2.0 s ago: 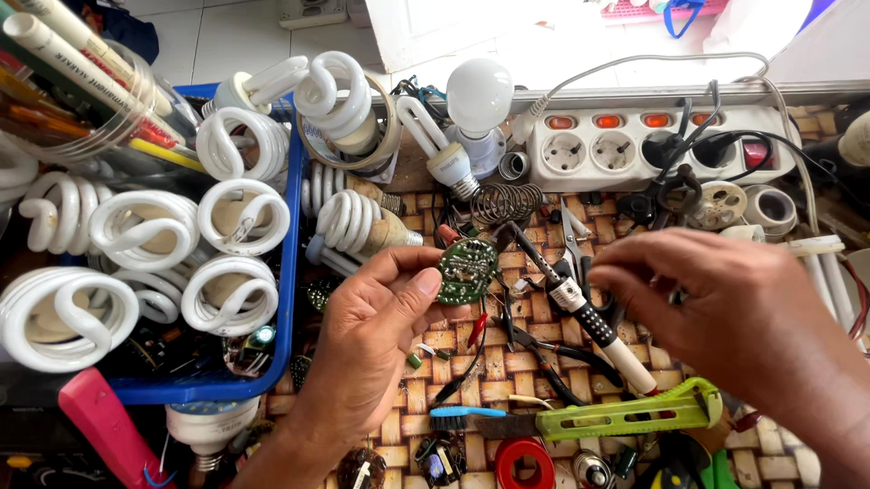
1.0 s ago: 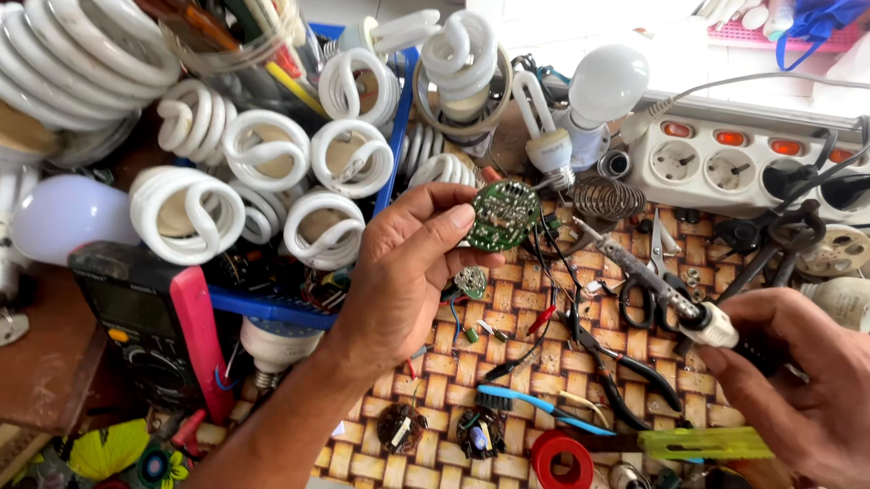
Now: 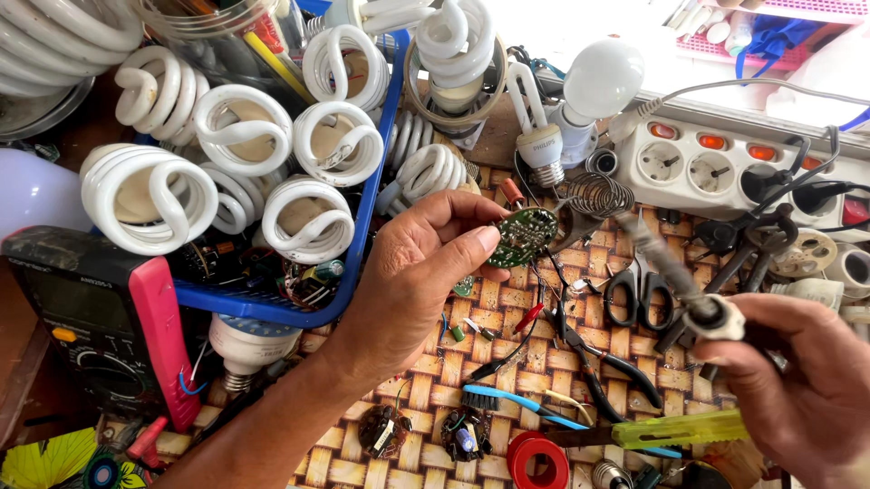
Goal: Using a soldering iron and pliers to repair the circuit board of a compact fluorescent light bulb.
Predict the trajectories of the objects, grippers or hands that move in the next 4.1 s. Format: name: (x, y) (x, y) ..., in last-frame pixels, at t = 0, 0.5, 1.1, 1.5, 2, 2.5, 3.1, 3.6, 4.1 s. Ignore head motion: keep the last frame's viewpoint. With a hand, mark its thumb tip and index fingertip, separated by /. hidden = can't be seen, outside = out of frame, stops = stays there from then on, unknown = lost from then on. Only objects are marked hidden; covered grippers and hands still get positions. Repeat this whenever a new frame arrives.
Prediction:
round green and brown circuit board: (522, 236) (547, 226) (539, 226) (543, 225) (550, 226) (544, 242) stops
soldering iron with white collar: (712, 316) (777, 286) (800, 280) (783, 303) (806, 293) (696, 314) (684, 315) stops
left hand: (491, 236)/(504, 220) (527, 260)/(529, 220) (540, 263)/(529, 224) (534, 265)/(538, 225) (535, 268)/(538, 231) (508, 244)/(522, 230) (511, 253)/(524, 232) (508, 251)/(519, 233) (504, 243)/(524, 232)
right hand: (694, 351)/(716, 301) (801, 304)/(785, 275) (815, 306)/(790, 283) (784, 323)/(770, 292) (797, 314)/(812, 278) (681, 334)/(713, 297) (669, 335)/(696, 301) (665, 337)/(692, 304) (661, 340)/(694, 304)

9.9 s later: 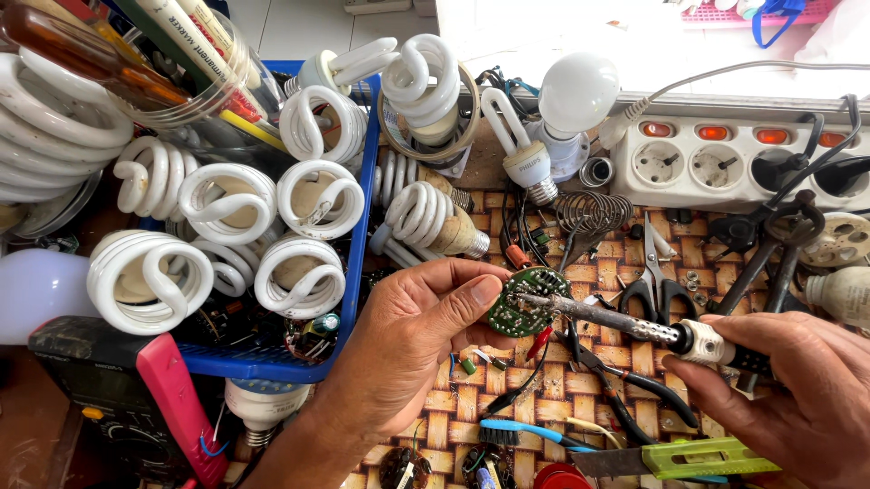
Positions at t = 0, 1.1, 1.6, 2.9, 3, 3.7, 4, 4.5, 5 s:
round green and brown circuit board: (529, 302) (526, 301) (526, 306) (525, 282) (526, 281) (525, 278) (529, 284) (530, 286) (528, 291)
left hand: (494, 286)/(510, 284) (490, 284)/(510, 281) (493, 286)/(511, 285) (492, 290)/(500, 273) (491, 289)/(502, 273) (486, 285)/(497, 268) (493, 288)/(504, 271) stops

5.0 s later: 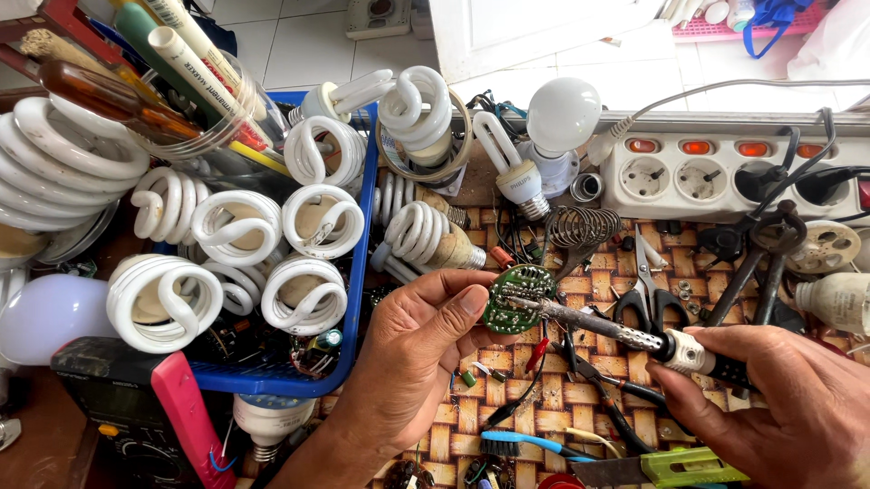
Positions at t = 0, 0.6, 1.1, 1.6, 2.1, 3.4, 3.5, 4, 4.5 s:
round green and brown circuit board: (518, 299) (510, 300) (505, 304) (507, 305) (510, 309) (592, 386) (598, 390) (603, 393) (603, 398)
soldering iron with white collar: (684, 352) (687, 347) (682, 348) (681, 350) (683, 354) (696, 368) (685, 366) (676, 362) (675, 366)
left hand: (480, 295)/(498, 286) (474, 287)/(498, 284) (474, 286)/(496, 286) (478, 287)/(498, 284) (481, 291)/(500, 287) (596, 428)/(568, 386) (607, 446)/(583, 397) (605, 430)/(591, 394) (607, 435)/(587, 406)
right hand: (659, 364)/(700, 333) (655, 361)/(699, 323) (653, 363)/(697, 323) (652, 364)/(699, 326) (657, 366)/(696, 329) (655, 395)/(652, 378) (648, 392)/(645, 370) (641, 396)/(646, 379) (639, 401)/(641, 385)

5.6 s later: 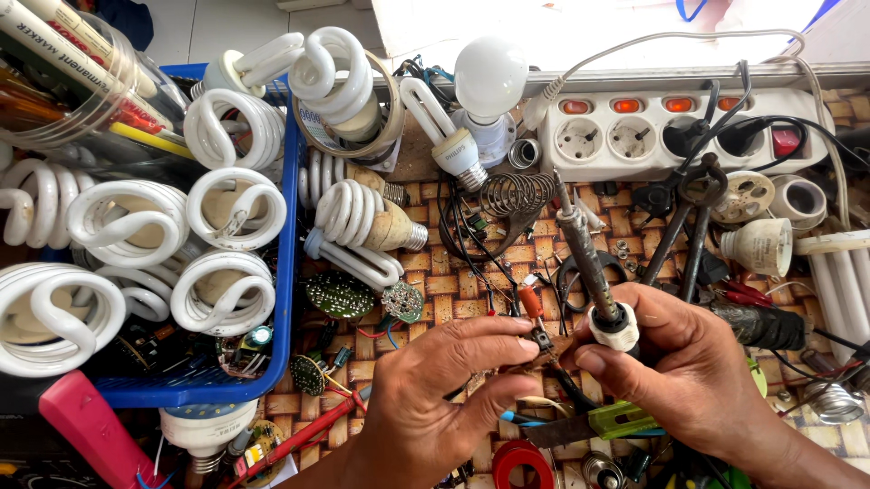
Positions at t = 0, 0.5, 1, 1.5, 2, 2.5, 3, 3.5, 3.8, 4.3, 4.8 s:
round green and brown circuit board: (542, 341) (549, 347) (546, 354) (545, 356) (544, 368) (539, 375) (546, 368) (539, 351) (475, 289) (460, 291) (432, 274)
soldering iron with white collar: (613, 327) (627, 313) (629, 311) (623, 312) (618, 316) (612, 317) (620, 318) (625, 324) (630, 308) (630, 299) (622, 301)
left hand: (536, 392)/(533, 354) (542, 399)/(538, 365) (551, 404)/(518, 334) (557, 410)/(519, 341) (558, 415)/(517, 344) (563, 432)/(516, 353) (550, 409)/(518, 353) (523, 380)/(525, 327) (449, 306)/(456, 274) (420, 290)/(456, 269) (395, 268)/(426, 255)
right hand: (582, 359)/(577, 344) (589, 349)/(587, 325) (594, 352)/(588, 329) (590, 350)/(583, 339) (589, 352)/(592, 344) (587, 351)/(582, 350) (591, 359)/(589, 342) (589, 358)/(586, 342) (600, 342)/(604, 311) (613, 323)/(627, 282) (602, 316)/(623, 278)

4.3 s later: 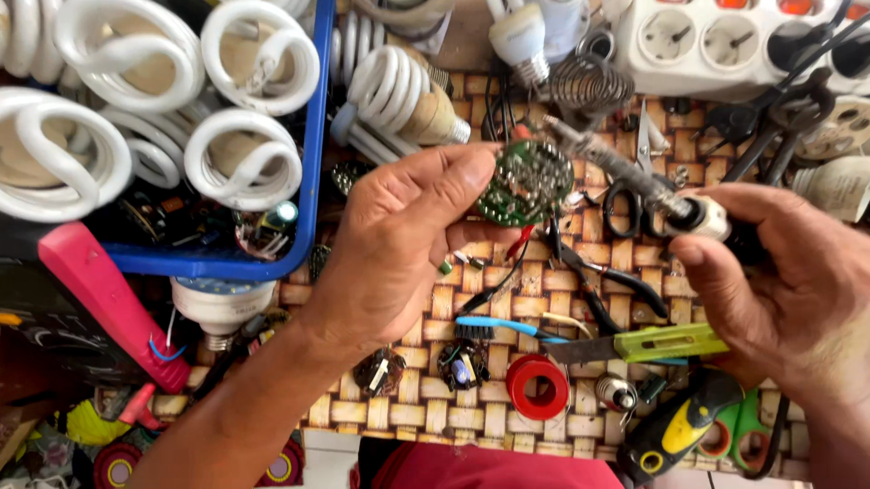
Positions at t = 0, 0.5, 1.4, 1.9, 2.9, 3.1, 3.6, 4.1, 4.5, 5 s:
round green and brown circuit board: (525, 183) (500, 156) (502, 155) (511, 160) (511, 159) (513, 163) (512, 165) (513, 176) (514, 182) (516, 184)
soldering iron with white collar: (701, 220) (688, 224) (677, 221) (679, 227) (676, 229) (678, 230) (681, 231) (680, 238) (681, 241) (684, 245)
left hand: (483, 174)/(519, 160) (461, 140)/(492, 136) (474, 140)/(500, 140) (477, 149)/(499, 139) (484, 153)/(498, 138) (481, 156)/(498, 142) (482, 159)/(494, 150) (480, 167)/(490, 163) (481, 175)/(491, 168) (483, 177)/(497, 171)
right hand: (679, 244)/(698, 203) (663, 237)/(694, 199) (655, 241)/(686, 204) (654, 243)/(686, 201) (650, 241)/(676, 206) (650, 242)/(675, 208) (650, 249)/(677, 208) (647, 254)/(681, 213) (647, 256)/(684, 218) (650, 262)/(680, 219)

